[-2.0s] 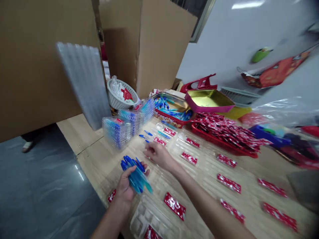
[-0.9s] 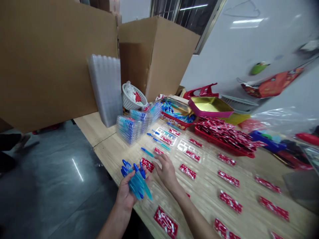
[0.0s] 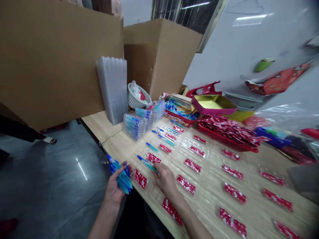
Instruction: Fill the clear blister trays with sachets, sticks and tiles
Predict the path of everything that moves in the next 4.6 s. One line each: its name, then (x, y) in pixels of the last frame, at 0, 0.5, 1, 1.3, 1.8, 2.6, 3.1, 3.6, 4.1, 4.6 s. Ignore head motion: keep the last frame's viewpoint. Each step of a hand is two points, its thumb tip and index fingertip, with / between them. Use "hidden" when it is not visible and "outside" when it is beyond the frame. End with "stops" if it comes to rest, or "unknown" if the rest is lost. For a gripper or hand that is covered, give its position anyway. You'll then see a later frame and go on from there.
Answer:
bunch of blue sticks: (120, 175) (128, 171) (133, 189) (142, 196) (138, 201) (155, 186) (176, 184) (177, 181) (185, 174) (185, 170)
blue and teal stick: hidden (129, 156) (172, 168) (182, 189) hidden hidden hidden hidden (181, 191) (181, 191)
blue and teal stick: hidden hidden hidden hidden hidden (159, 177) (174, 170) (184, 169) (191, 174) (191, 174)
blue and teal stick: hidden hidden hidden hidden hidden hidden hidden hidden (192, 166) (190, 143)
left hand: (124, 168)/(125, 163) (136, 166)/(135, 164) (140, 182)/(142, 175) (148, 188)/(150, 181) (142, 191)/(145, 187) (155, 176)/(158, 171) (176, 175)/(177, 168) (172, 167)/(177, 163) (181, 163)/(187, 159) (175, 155)/(186, 157)
right hand: (155, 171)/(152, 170) (134, 156)/(134, 158) (172, 171)/(172, 169) (189, 198)/(184, 192) (154, 172)/(148, 166) (168, 191)/(164, 190) (192, 185)/(188, 187) (196, 178)/(192, 177) (211, 167)/(205, 165) (192, 144)/(191, 144)

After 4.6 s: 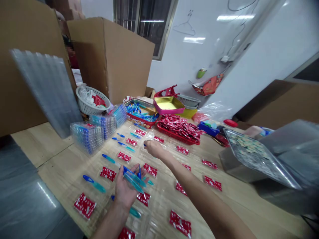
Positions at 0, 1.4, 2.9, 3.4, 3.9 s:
bunch of blue sticks: (134, 180) (145, 153) hidden hidden hidden
blue and teal stick: (148, 145) (156, 143) stops
left hand: (125, 165)/(137, 165) (141, 148)/(149, 149) (119, 140)/(119, 140) (127, 127)/(131, 127) (140, 108)/(143, 105)
right hand: (146, 148)/(146, 148) (152, 156)/(148, 154) (122, 134)/(121, 134) (151, 112)/(149, 113) (153, 116)/(150, 116)

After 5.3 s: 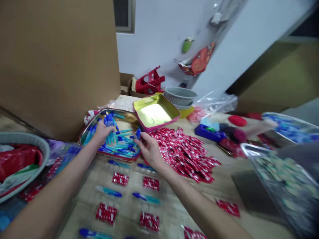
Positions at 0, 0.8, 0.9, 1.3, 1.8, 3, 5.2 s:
bunch of blue sticks: (109, 123) outside outside outside outside outside hidden
blue and teal stick: hidden hidden hidden outside (225, 199) (217, 192) (217, 192)
left hand: (117, 130)/(116, 125) outside outside outside outside outside (109, 142)/(110, 140)
right hand: (138, 141)/(136, 139) (189, 191)/(180, 179) (188, 192)/(179, 180) outside (249, 219)/(233, 206) outside unknown

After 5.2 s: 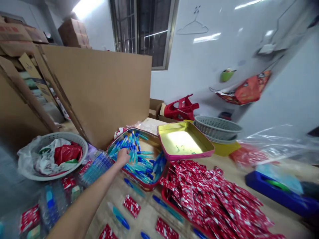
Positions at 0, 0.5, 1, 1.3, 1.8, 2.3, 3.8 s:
bunch of blue sticks: hidden (133, 146) (144, 211) hidden hidden hidden hidden
left hand: (129, 156)/(130, 155) (138, 153)/(137, 150) (157, 212)/(151, 212) unknown

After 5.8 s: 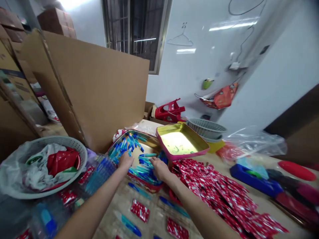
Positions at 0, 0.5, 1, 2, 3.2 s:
left hand: (135, 158)/(133, 155) (142, 153)/(144, 152) (140, 153)/(141, 153) unknown
right hand: (155, 169)/(150, 164) (152, 165)/(149, 163) (150, 163)/(147, 164) unknown

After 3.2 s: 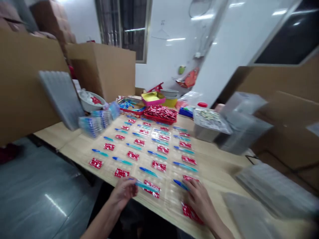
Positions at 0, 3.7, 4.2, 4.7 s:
metal tray of small tiles: (211, 120) (211, 120) (212, 119) (204, 116)
left hand: (136, 181)/(134, 181) (148, 141)/(146, 133) unknown
right hand: (188, 191)/(179, 181) (148, 141)/(141, 146) (208, 120)/(205, 121) (202, 124)/(204, 122)

